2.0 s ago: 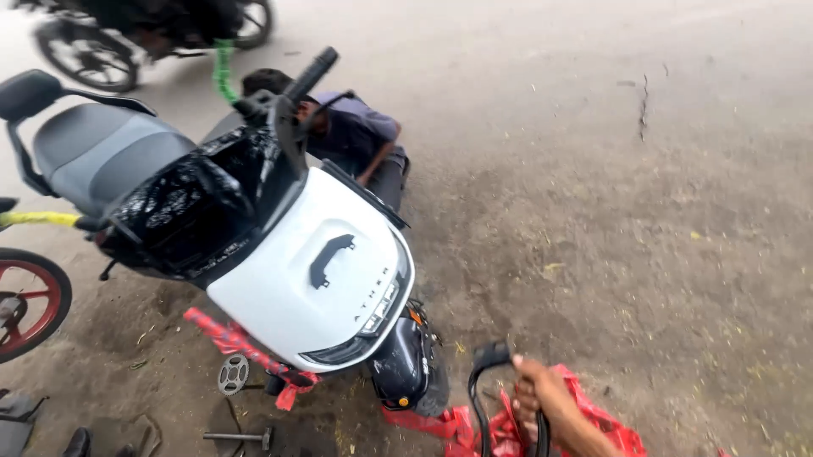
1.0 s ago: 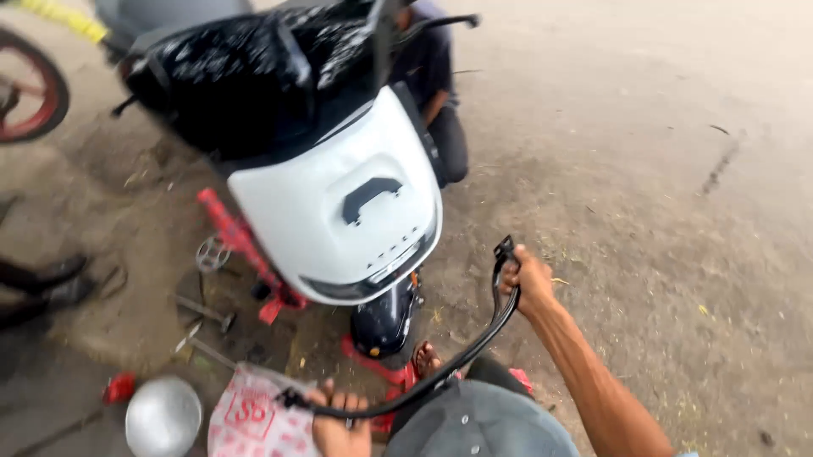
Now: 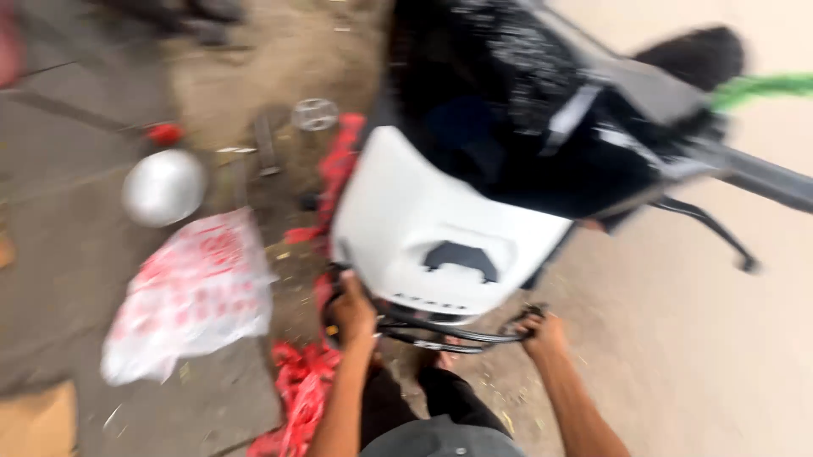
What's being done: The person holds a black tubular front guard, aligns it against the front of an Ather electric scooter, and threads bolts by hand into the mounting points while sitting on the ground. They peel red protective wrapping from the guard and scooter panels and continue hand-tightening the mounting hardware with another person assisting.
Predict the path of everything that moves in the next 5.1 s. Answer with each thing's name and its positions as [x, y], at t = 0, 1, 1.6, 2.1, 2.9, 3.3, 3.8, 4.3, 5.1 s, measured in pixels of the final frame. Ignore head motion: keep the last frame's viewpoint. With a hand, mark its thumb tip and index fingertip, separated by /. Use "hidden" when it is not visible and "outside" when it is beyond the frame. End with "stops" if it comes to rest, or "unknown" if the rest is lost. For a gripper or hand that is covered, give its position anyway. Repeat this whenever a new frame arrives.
black tubular front guard: [438, 338] [438, 318] [455, 326] [457, 318] [448, 311] [437, 307] [433, 344] [461, 454] outside
left hand: [357, 272]/[374, 308] [340, 263]/[364, 284] [361, 278]/[382, 286] [368, 267]/[388, 280] [379, 256]/[373, 287] [371, 251]/[368, 278] [361, 289]/[357, 311] [368, 372]/[370, 372] outside
right hand: [550, 314]/[548, 317] [549, 299]/[538, 295] [556, 302]/[546, 302] [558, 303]/[548, 303] [556, 303]/[548, 301] [550, 307]/[541, 302] [543, 328]/[538, 328] [555, 448]/[537, 436] [585, 427]/[547, 427]

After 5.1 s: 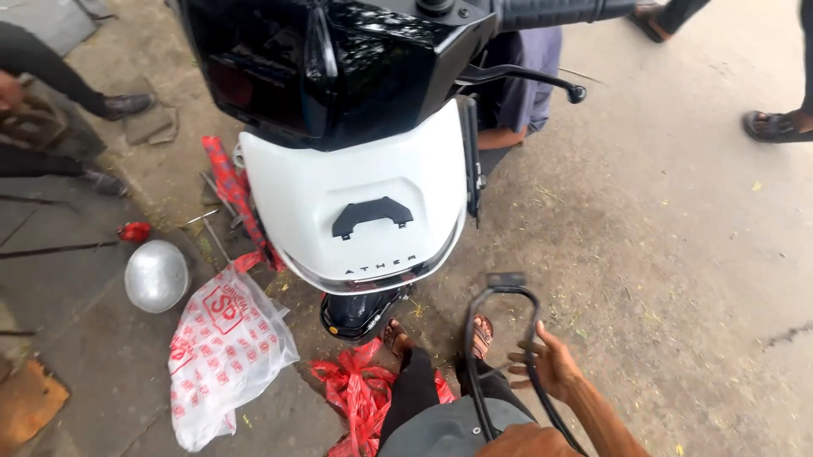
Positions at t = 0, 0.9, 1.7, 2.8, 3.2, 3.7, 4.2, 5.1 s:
black tubular front guard: [511, 387] [439, 343] [414, 313] [386, 319] [398, 345] [457, 401] [489, 436] outside
handful of silver bolts and nuts: hidden hidden hidden hidden hidden [382, 423] outside outside
left hand: outside [325, 333]/[339, 337] [336, 308]/[340, 318] [321, 310]/[325, 309] [312, 326]/[321, 332] [371, 380]/[413, 384] [501, 434]/[544, 451] [574, 445]/outside
right hand: [544, 325]/[525, 345] [533, 263]/[512, 279] [499, 248]/[486, 258] [488, 265]/[472, 273] [495, 276]/[477, 285] [554, 327]/[536, 340] [607, 430]/[611, 410] outside

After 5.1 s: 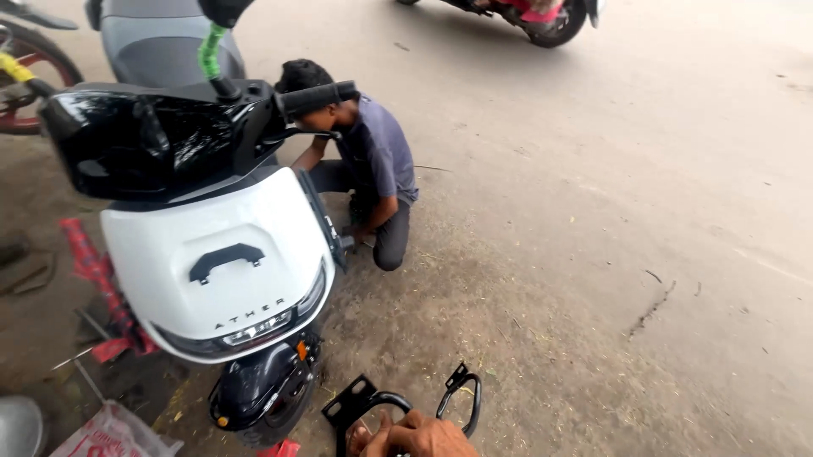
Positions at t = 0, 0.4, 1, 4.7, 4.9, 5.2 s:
black tubular front guard: [406, 419] [379, 390] [386, 397] hidden hidden hidden
handful of silver bolts and nuts: [378, 422] [398, 428] [393, 431] hidden hidden hidden
silver bolt: hidden [401, 416] hidden [340, 279] stops
left hand: [396, 366]/[426, 373] [380, 378]/[418, 386] [374, 389]/[408, 393] unknown
right hand: [396, 442]/[394, 434] [405, 431]/[397, 409] [389, 426]/[381, 405] [346, 276]/[344, 278] stops

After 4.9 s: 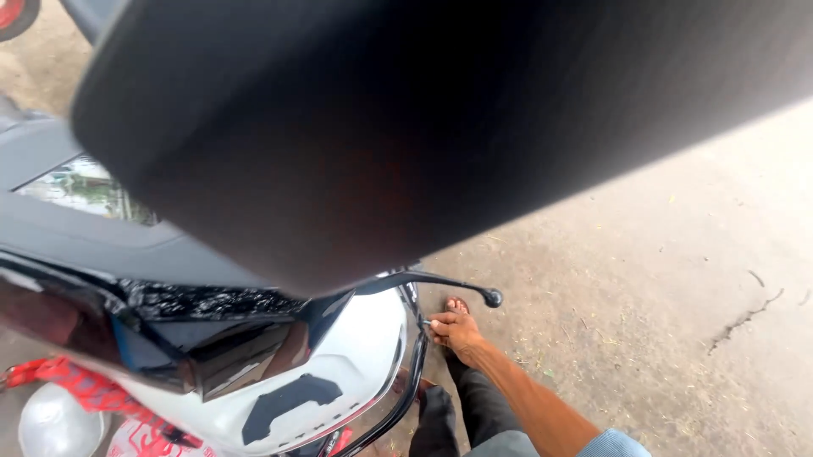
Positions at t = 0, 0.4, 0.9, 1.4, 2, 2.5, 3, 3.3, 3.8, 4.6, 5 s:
black tubular front guard: hidden hidden [335, 447] [336, 429] [331, 439] [333, 432] [324, 449] [327, 436] [327, 441] [335, 442] [339, 443]
small silver washer: hidden hidden hidden hidden hidden hidden [434, 306] [431, 314] [433, 319] [460, 323] [474, 325]
right hand: [432, 322]/[428, 320] [430, 317]/[425, 315] [416, 322]/[425, 319] [413, 331]/[430, 315] [412, 334]/[431, 311] [412, 333]/[432, 309] [430, 292]/[430, 312] [450, 282]/[427, 309] [455, 282]/[427, 311] [461, 289]/[430, 317] [438, 321]/[432, 316]

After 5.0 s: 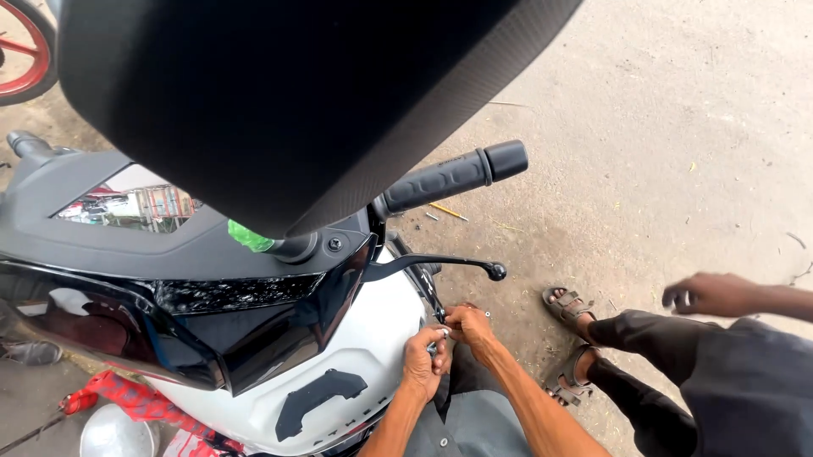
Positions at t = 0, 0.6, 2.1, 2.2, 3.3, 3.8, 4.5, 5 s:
black tubular front guard: [368, 444] [362, 438] [352, 451] [352, 452] [419, 410] stops
handful of silver bolts and nuts: [433, 348] [435, 357] [432, 346] [432, 345] [461, 384] hidden hidden hidden
left hand: [439, 332]/[446, 332] [440, 341]/[448, 341] [439, 337]/[445, 337] [438, 338]/[445, 338] [477, 375]/[482, 374] [454, 349]/[445, 339] [433, 329]/[436, 328] [429, 329]/[437, 326]

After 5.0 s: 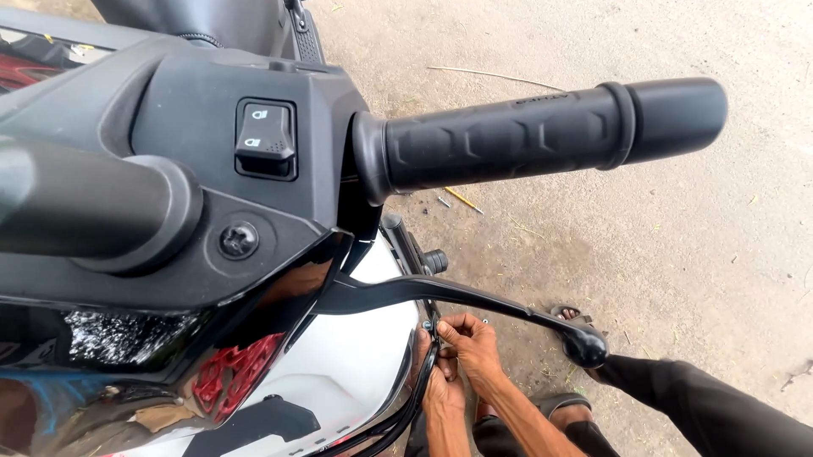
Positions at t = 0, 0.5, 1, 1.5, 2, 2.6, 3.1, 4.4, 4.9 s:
black tubular front guard: [387, 432] [380, 435] [378, 435] [377, 443] outside outside outside [353, 447] [358, 435]
left hand: [419, 333]/[429, 331] [418, 331]/[428, 335] [419, 329]/[428, 331] [414, 331]/[428, 335] [420, 329]/[430, 335] [424, 331]/[435, 332] [426, 327]/[436, 328] stops

